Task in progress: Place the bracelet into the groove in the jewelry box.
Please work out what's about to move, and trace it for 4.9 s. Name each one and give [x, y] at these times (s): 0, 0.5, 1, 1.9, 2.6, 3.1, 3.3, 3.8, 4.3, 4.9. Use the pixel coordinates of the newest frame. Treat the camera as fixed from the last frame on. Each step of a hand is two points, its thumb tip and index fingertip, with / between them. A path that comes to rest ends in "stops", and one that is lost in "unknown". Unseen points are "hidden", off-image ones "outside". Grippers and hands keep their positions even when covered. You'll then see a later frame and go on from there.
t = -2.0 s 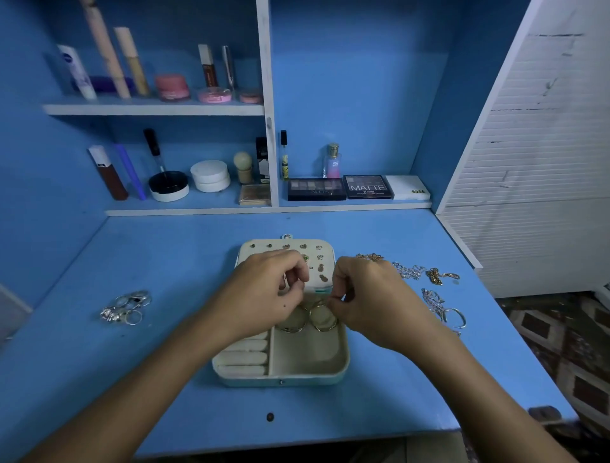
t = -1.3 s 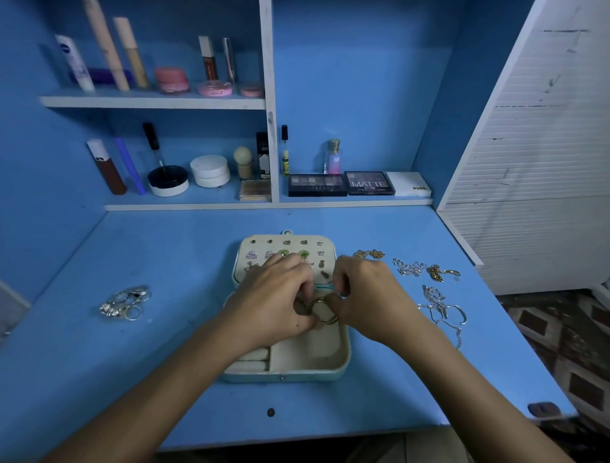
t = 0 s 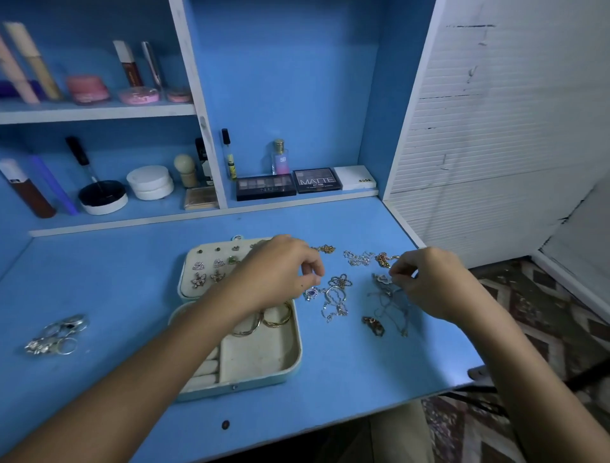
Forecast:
silver open bangle: [396, 298] [396, 298] [401, 297] [307, 270] [281, 340] [277, 341] [281, 339] stops
left hand: [319, 275]/[322, 276] [342, 283]/[349, 287] [341, 280]/[344, 284] [296, 270]/[312, 274] [274, 326]/[283, 325] [257, 343]/[250, 339] [266, 342]/[248, 340] [254, 328]/[241, 326] [187, 250]/[194, 244] [172, 239]/[186, 228]
right hand: [399, 274]/[393, 277] [412, 287]/[405, 288] [406, 288]/[398, 291] [380, 261]/[365, 261] [310, 284]/[302, 288] [277, 320]/[267, 322] [277, 321]/[268, 321] [280, 310]/[278, 310] [286, 236]/[279, 225] [290, 223]/[269, 223]

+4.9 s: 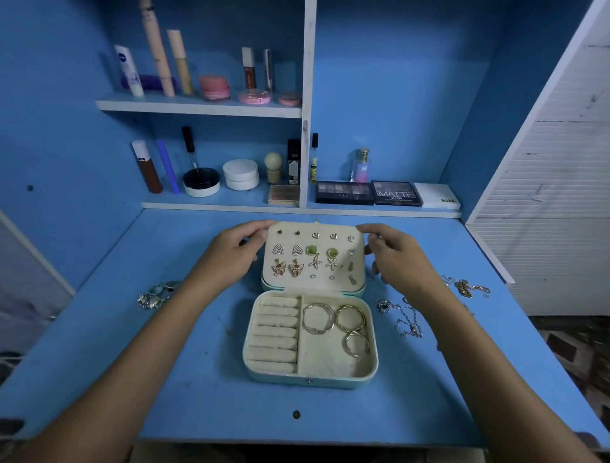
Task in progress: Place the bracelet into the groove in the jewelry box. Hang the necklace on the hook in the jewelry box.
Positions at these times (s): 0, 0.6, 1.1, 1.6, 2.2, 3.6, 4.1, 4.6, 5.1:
cream earring panel of the jewelry box: [314, 257] [313, 300] [312, 317] stops
gold pendant necklace: [393, 264] [393, 264] [393, 264] [393, 264] [388, 266] [370, 243] [373, 252] [360, 239] [316, 251]
left hand: [263, 230]/[276, 221] [261, 288]/[267, 285] [277, 277]/[282, 275] [371, 254]/[372, 254] [383, 264]/[384, 262] [372, 232]/[370, 235] [354, 227]/[363, 226] [329, 205]/[328, 216] [306, 189]/[307, 201]
right hand: [375, 234]/[353, 230] [366, 293]/[359, 289] [375, 285]/[370, 287] [409, 247]/[403, 248] [405, 265]/[402, 267] [380, 246]/[382, 249] [372, 225]/[372, 227] [357, 207]/[356, 214] [328, 192]/[325, 194]

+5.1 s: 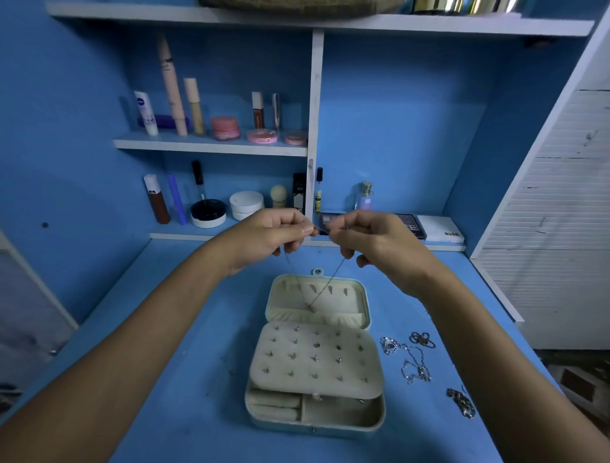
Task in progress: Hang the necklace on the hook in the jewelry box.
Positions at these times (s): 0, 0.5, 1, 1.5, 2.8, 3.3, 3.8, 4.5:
gold pendant necklace: [320, 286] [317, 302] [309, 307] [309, 308] [307, 303] [292, 300] [312, 306] [290, 299]
left hand: [311, 227]/[312, 239] [286, 270]/[289, 267] [268, 272]/[279, 283] [265, 280]/[265, 290] [294, 279]/[301, 275] [273, 290]/[281, 282] [314, 313]/[317, 302] [289, 289]/[292, 293]
right hand: [333, 232]/[329, 234] [306, 260]/[313, 269] [297, 272]/[309, 277] [301, 277]/[307, 279] [319, 281]/[318, 294] [301, 289]/[288, 285] [332, 304]/[325, 308] [324, 309]/[321, 310]

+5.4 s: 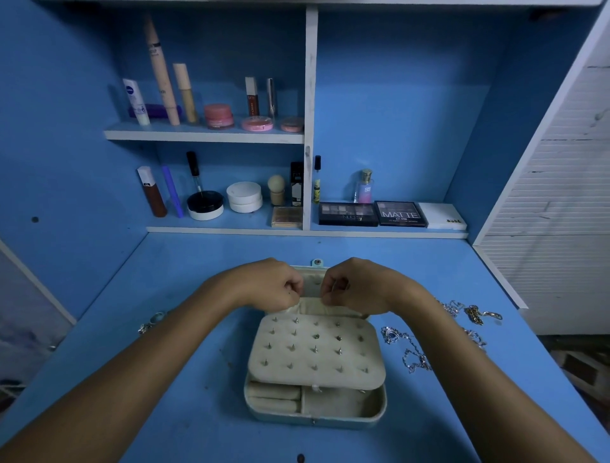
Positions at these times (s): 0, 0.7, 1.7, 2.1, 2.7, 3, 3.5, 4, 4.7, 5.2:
thin silver necklace with small pendant: [452, 307] [452, 307] [452, 307] [452, 307] [447, 310] [445, 309] [450, 305] [439, 298] [419, 288] [395, 284]
left hand: [292, 294]/[299, 303] [300, 301]/[298, 304] [370, 288]/[371, 291] [420, 291]/[422, 290] [419, 300]/[420, 298] [417, 299]/[421, 298] [446, 301]/[446, 298] [432, 271]/[430, 274] [411, 228]/[411, 236] [369, 200]/[368, 206]
right hand: [322, 297]/[322, 299] [322, 297]/[325, 299] [410, 277]/[405, 278] [451, 299]/[447, 298] [455, 309]/[449, 307] [454, 306]/[454, 312] [458, 290]/[454, 295] [465, 280]/[450, 285] [407, 258]/[404, 268] [394, 205]/[398, 225]

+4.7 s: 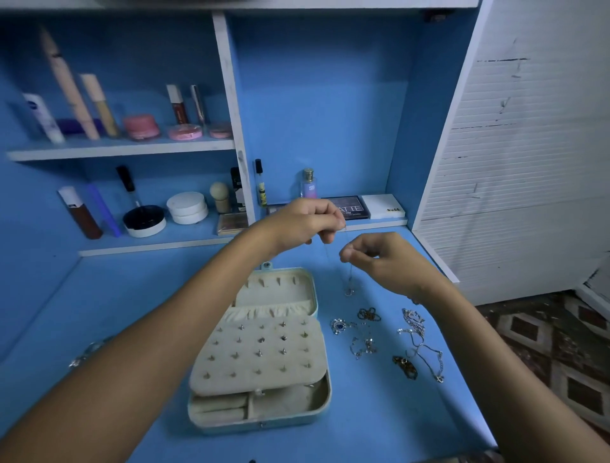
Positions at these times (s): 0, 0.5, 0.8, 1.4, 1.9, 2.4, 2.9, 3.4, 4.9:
thin silver necklace with small pendant: [348, 278] [318, 277] [295, 281] [276, 296] [266, 297] [265, 299] [267, 293] [255, 293] [251, 295]
left hand: [342, 221]/[342, 229] [295, 199]/[294, 205] [257, 200]/[261, 205] [231, 266]/[240, 265] [232, 275]/[243, 277] [228, 282]/[245, 286] [252, 272]/[258, 267] [235, 291]/[243, 277] [249, 281]/[254, 282]
right hand: [344, 250]/[343, 260] [318, 202]/[325, 220] [285, 193]/[297, 217] [259, 251]/[267, 259] [267, 270]/[272, 271] [268, 279]/[272, 278] [283, 268]/[288, 274] [265, 269]/[246, 274] [276, 304]/[275, 304]

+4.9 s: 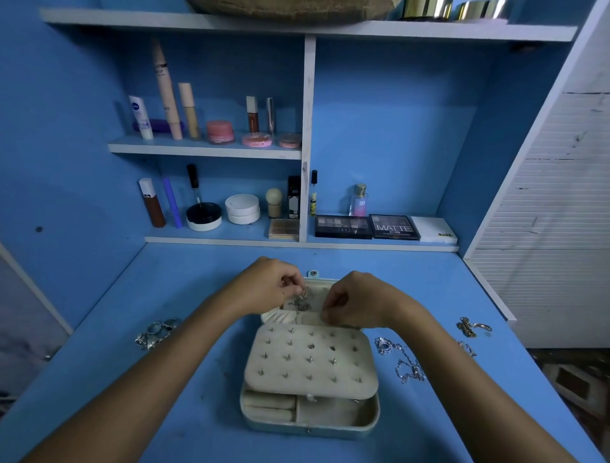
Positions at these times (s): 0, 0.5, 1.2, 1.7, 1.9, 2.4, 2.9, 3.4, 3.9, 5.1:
silver necklace with round jeweled pendant: [399, 357] [399, 357] [399, 357] [399, 357] [399, 357] [399, 357] [399, 357] [406, 367] [385, 345] [379, 323]
left hand: [300, 287]/[304, 289] [297, 286]/[311, 286] [302, 306]/[291, 317] [301, 313]/[304, 314] [315, 307]/[315, 312] [389, 338]/[392, 338] [408, 362]/[404, 356] [401, 355]/[399, 357] [391, 323]/[393, 329] [353, 250]/[356, 251]
right hand: [324, 313]/[322, 313] [326, 312]/[325, 314] [326, 310]/[326, 311] [336, 311]/[324, 310] [348, 306]/[334, 304] [399, 332]/[396, 332] [422, 369]/[421, 368] [431, 364]/[420, 364] [393, 341]/[389, 337] [371, 256]/[370, 268]

